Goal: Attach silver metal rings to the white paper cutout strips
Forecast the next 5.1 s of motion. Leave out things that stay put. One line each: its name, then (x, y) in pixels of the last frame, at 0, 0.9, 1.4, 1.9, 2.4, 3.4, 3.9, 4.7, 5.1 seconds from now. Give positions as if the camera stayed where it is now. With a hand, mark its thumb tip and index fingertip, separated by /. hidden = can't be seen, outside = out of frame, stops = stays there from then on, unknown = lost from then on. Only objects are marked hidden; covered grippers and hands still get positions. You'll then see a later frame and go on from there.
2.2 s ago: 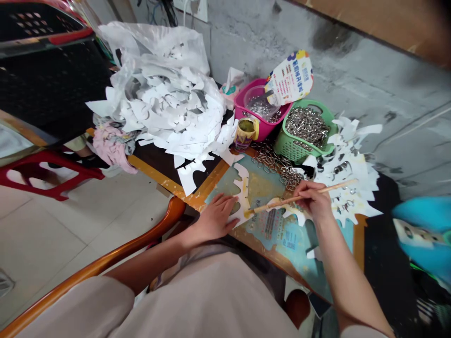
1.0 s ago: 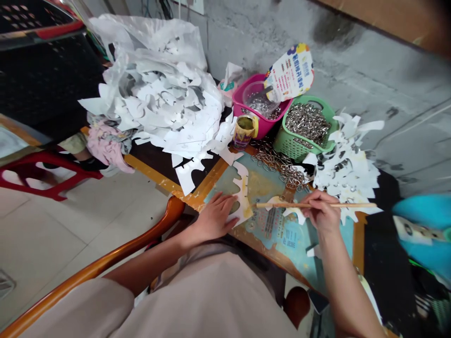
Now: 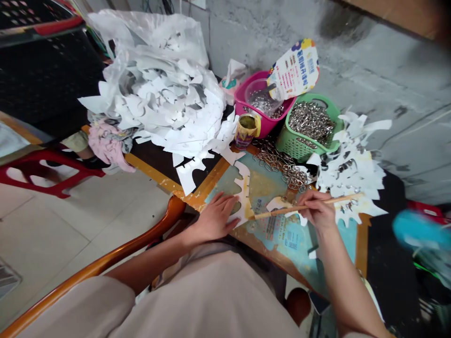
long wooden glue brush: (305, 207) (306, 199) (306, 189) (308, 191) (301, 190) (302, 184) (302, 182) (300, 190) (303, 191)
left hand: (237, 219)/(241, 200) (238, 219)/(241, 200) (237, 219)/(241, 199) (238, 219)/(241, 200) (238, 212)/(240, 199) (238, 182)/(243, 170) stops
right hand: (304, 202)/(300, 202) (303, 196)/(301, 196) (301, 187)/(300, 186) (299, 185)/(297, 186) (294, 184)/(292, 185) (293, 182)/(289, 181) (293, 178)/(289, 179) (298, 187)/(294, 187) (302, 188)/(297, 188)

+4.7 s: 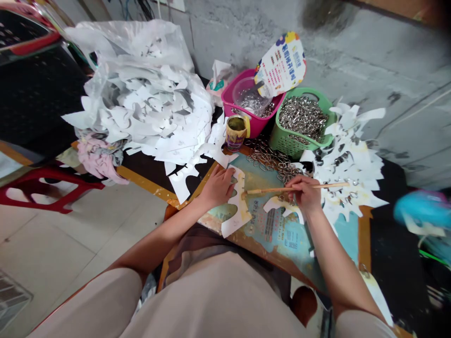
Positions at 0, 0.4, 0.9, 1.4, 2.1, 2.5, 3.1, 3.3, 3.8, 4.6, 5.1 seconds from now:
long wooden glue brush: (296, 189) (299, 189) (297, 183) (293, 181) (291, 199) (296, 198) (297, 192) (306, 190) (296, 186) (316, 200) (307, 206)
right hand: (293, 186)/(289, 186) (298, 186)/(293, 187) (290, 179)/(286, 178) (286, 178)/(282, 178) (283, 198)/(280, 198) (282, 192)/(278, 193) (288, 190)/(283, 191) (292, 186)/(288, 187) (286, 182)/(281, 183) (300, 196)/(296, 199) (295, 201)/(292, 204)

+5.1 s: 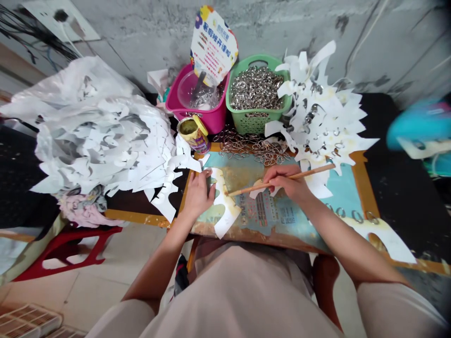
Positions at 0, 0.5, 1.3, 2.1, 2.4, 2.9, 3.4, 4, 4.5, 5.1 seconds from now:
long wooden glue brush: (281, 180) (276, 180) (281, 186) (286, 184) (278, 189) (288, 193) (298, 203) (323, 210) (401, 227) (412, 251)
white paper cutout strip: (225, 200) (225, 201) (225, 200) (226, 200) (225, 201) (224, 201) (223, 199) (225, 198) (219, 196) (281, 212)
left hand: (214, 185)/(211, 172) (214, 185)/(212, 172) (214, 185)/(212, 173) (214, 185)/(212, 173) (214, 185)/(213, 173) (214, 185)/(211, 173) (225, 234)/(225, 230) (218, 231)/(220, 233) (217, 230)/(219, 230) (317, 225)/(325, 216)
right hand: (269, 180)/(267, 185) (267, 181)/(264, 185) (273, 188)/(270, 191) (281, 184)/(276, 186) (272, 188)/(269, 191) (286, 193)/(281, 194) (294, 201)/(289, 203) (304, 205)/(299, 206) (402, 226)/(397, 216) unknown

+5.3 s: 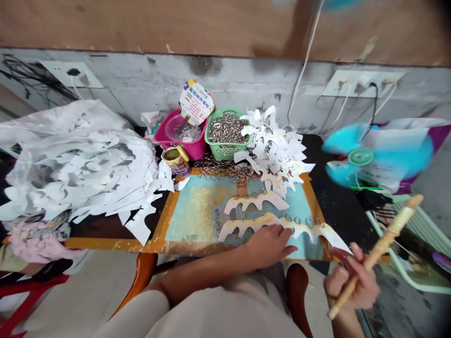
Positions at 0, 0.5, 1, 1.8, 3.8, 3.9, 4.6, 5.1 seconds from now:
long wooden glue brush: (336, 245) (344, 261) (315, 247) (302, 251) (329, 265) (312, 257) (314, 258) (340, 262)
left hand: (292, 243)/(285, 232) (239, 183)/(244, 183) (231, 215)/(234, 215) (233, 183)/(234, 179) (236, 218)/(246, 217) (234, 217)/(246, 215) (220, 181)/(222, 177) (242, 203)/(248, 199)

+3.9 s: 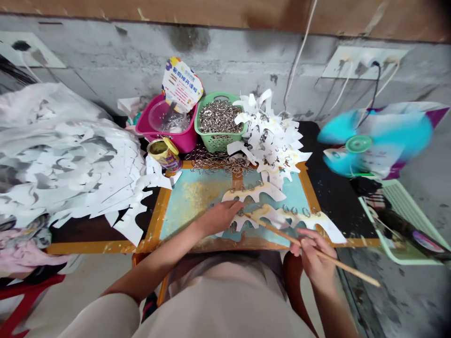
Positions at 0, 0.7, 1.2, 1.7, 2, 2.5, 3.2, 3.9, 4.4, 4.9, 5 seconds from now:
long wooden glue brush: (310, 249) (312, 250) (337, 252) (335, 255) (337, 254) (341, 256) (349, 262) (337, 255) (346, 263) (337, 249) (331, 236)
small silver metal ring: hidden hidden hidden hidden hidden (224, 178) (262, 201) (262, 204) hidden hidden hidden
left hand: (231, 211)/(242, 210) (214, 175)/(216, 170) (239, 197)/(244, 193) (248, 205)/(255, 204) (218, 175)/(219, 171) (222, 177)/(224, 177) (257, 202)/(261, 204) (257, 203)/(262, 204) (228, 183)/(232, 182) (239, 173)/(241, 173) (230, 173)/(235, 168)
right hand: (304, 241)/(297, 235) (300, 240)/(295, 239) (326, 238)/(323, 234) (323, 240)/(319, 236) (323, 240)/(320, 235) (328, 240)/(326, 236) (334, 245)/(332, 240) (323, 237)/(319, 233) (336, 240)/(335, 237) (325, 229)/(328, 223) (314, 216)/(318, 211)

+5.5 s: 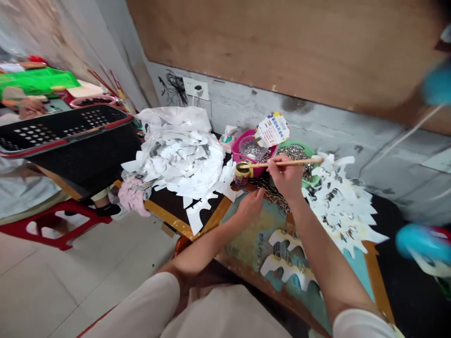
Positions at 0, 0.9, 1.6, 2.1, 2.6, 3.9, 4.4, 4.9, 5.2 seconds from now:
long wooden glue brush: (282, 163) (286, 176) (279, 240) (268, 279) (287, 320) (295, 170) (296, 218) (293, 217) (289, 203)
white paper cutout strip: (202, 204) (234, 209) (246, 230) (245, 222) stops
left hand: (260, 202)/(262, 197) (232, 233)/(240, 231) (247, 239)/(247, 231) (242, 245)/(244, 229) (240, 247)/(243, 228) (239, 248)/(243, 228) (239, 248)/(245, 232) stops
right hand: (270, 162)/(269, 165) (293, 168)/(294, 175) (273, 234)/(267, 231) (267, 274)/(258, 260) (282, 313)/(265, 300) (291, 163)/(292, 169) (290, 217)/(287, 213) (289, 215)/(286, 213) (295, 206)/(293, 202)

